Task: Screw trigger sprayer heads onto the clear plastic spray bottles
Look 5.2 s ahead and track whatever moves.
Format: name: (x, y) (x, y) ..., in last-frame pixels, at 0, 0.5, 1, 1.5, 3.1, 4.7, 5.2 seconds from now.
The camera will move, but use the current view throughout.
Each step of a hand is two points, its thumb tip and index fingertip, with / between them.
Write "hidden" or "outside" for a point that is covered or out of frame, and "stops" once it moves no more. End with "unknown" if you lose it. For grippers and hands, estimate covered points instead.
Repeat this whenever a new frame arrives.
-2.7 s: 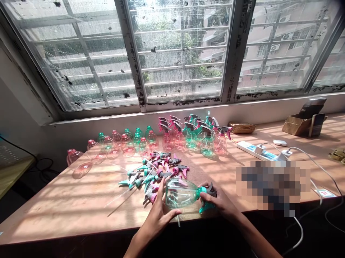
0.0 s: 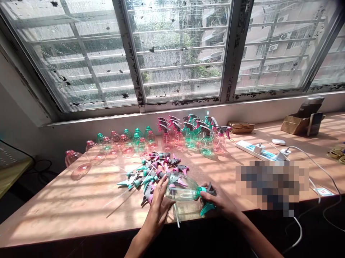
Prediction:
clear green spray bottle: (182, 189) (183, 189) (183, 189) (184, 189) (187, 153) (194, 146) (194, 146)
teal and gray trigger sprayer head: (207, 193) (208, 192) (207, 192) (208, 193) (199, 139) (197, 133) (197, 133)
left hand: (172, 200)/(168, 180) (170, 199)/(170, 188) (170, 199)/(170, 187) (171, 200)/(171, 187) (175, 202)/(172, 181) (177, 201)/(181, 187) (177, 201)/(181, 186)
right hand: (200, 193)/(199, 193) (201, 191)/(200, 193) (202, 190)/(201, 191) (202, 190)/(203, 192) (189, 142)/(197, 144) unknown

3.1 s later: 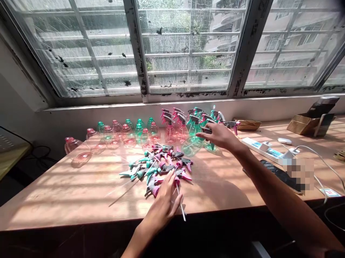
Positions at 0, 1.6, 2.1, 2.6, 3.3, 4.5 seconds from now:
clear green spray bottle: (193, 145) (200, 140) stops
clear pink spray bottle: (145, 138) (145, 138) (145, 138) (145, 138) (145, 138) (169, 195)
left hand: (180, 195)/(178, 173) (181, 193)/(186, 179) (182, 193)/(186, 179) (180, 194)/(185, 178) (158, 150)/(152, 141) (171, 204)/(170, 181)

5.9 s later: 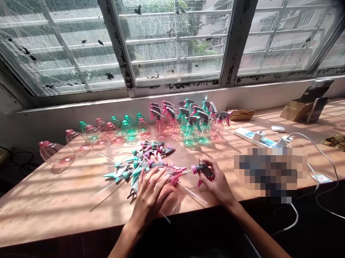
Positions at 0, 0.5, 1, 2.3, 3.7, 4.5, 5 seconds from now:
clear pink spray bottle: (162, 178) (163, 183) (168, 183) (170, 187) stops
pink and gray trigger sprayer head: (203, 171) (195, 181) (199, 183) (201, 185) stops
left hand: (168, 188)/(171, 176) (162, 183)/(154, 165) (170, 188)/(156, 164) (170, 199)/(157, 167) (167, 198)/(155, 171) (170, 202)/(153, 172) (168, 201)/(153, 172)
right hand: (199, 172)/(201, 163) (188, 184)/(186, 178) (191, 183)/(190, 175) (193, 185)/(193, 182) (192, 188)/(193, 185) stops

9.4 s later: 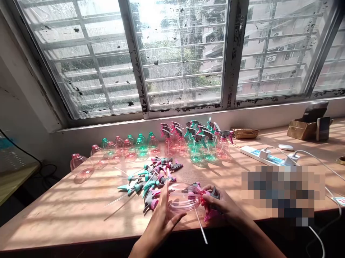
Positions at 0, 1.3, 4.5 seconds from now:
left hand: (182, 211)/(167, 181) (183, 214)/(166, 182) (221, 245)/(204, 189)

